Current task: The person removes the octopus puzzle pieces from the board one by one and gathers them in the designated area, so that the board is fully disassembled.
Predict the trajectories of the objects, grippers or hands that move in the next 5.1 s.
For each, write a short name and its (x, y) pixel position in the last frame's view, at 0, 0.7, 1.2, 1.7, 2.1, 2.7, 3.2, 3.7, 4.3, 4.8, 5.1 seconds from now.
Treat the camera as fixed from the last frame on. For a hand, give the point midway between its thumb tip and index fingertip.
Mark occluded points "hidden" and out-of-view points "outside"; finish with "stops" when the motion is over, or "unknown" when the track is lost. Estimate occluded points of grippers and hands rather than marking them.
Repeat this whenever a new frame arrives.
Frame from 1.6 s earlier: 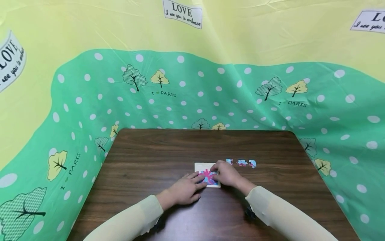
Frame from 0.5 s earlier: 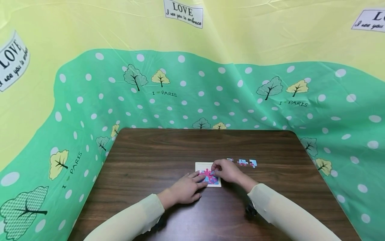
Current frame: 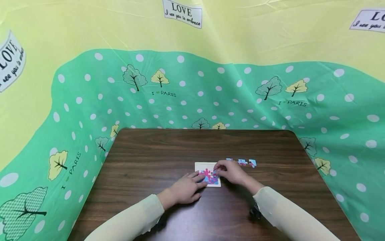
blue and pink side-edge puzzle piece: (216, 173) (243, 173) (255, 174) stops
right hand: (222, 172) (250, 171) (264, 173) (264, 173) (264, 174) (264, 174) (263, 174) (250, 169) (216, 171) (211, 173) (211, 174)

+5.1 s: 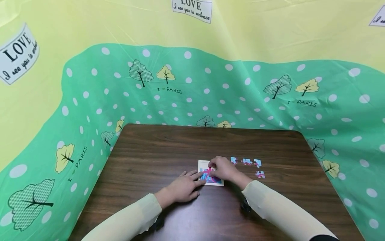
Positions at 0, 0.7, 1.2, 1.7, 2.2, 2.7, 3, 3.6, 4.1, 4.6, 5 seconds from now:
pink octopus center puzzle piece: (209, 171) (210, 172) (211, 171) (211, 169) (213, 171) (228, 170) (241, 171) (250, 173) stops
right hand: (215, 173) (216, 172) (216, 171) (216, 171) (218, 170) (234, 167) (248, 168) (256, 170) stops

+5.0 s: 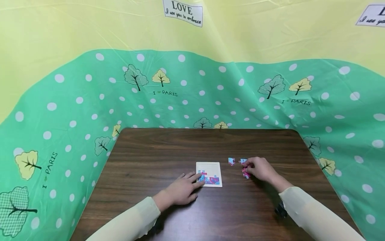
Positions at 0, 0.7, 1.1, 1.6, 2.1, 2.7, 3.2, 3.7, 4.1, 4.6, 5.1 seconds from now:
light blue and pink side-edge puzzle piece: (202, 173) (202, 173) (202, 173) (201, 173) (201, 173) (201, 173) (201, 173) (204, 172) (214, 170) (228, 170) (234, 173)
right hand: (251, 169) (228, 165) (214, 169) (208, 173) (207, 174) (209, 175) (209, 174) (212, 171) (221, 168) (237, 169) (242, 172)

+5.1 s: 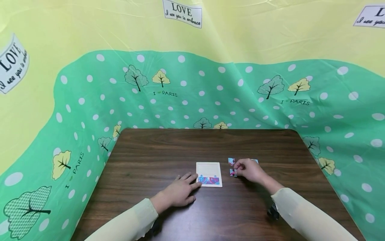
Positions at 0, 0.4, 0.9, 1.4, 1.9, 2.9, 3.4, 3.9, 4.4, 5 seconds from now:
right hand: (241, 172) (242, 173) (240, 174) (228, 175) (218, 180) (219, 182) (219, 181) (220, 180) (220, 177) (226, 175)

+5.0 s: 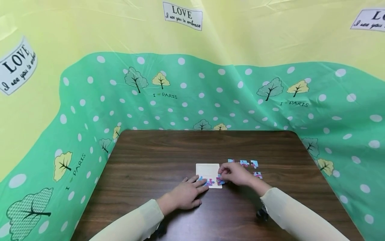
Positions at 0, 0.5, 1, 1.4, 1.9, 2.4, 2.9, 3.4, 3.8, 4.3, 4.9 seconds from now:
purple and blue corner puzzle piece: (220, 181) (240, 182) (258, 187) stops
right hand: (226, 177) (247, 178) (265, 184) (269, 187) (268, 186) (268, 185) (268, 185) (250, 177) (227, 175) (216, 180) (215, 182)

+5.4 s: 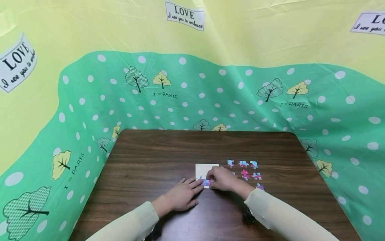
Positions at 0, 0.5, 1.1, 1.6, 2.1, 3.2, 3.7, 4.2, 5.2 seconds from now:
blue and purple edge puzzle piece: (207, 183) (208, 182) (209, 181) (221, 177) (240, 179) (247, 188) stops
right hand: (215, 184) (216, 184) (216, 181) (229, 177) (247, 179) (255, 187) (255, 187) (255, 188) (219, 175)

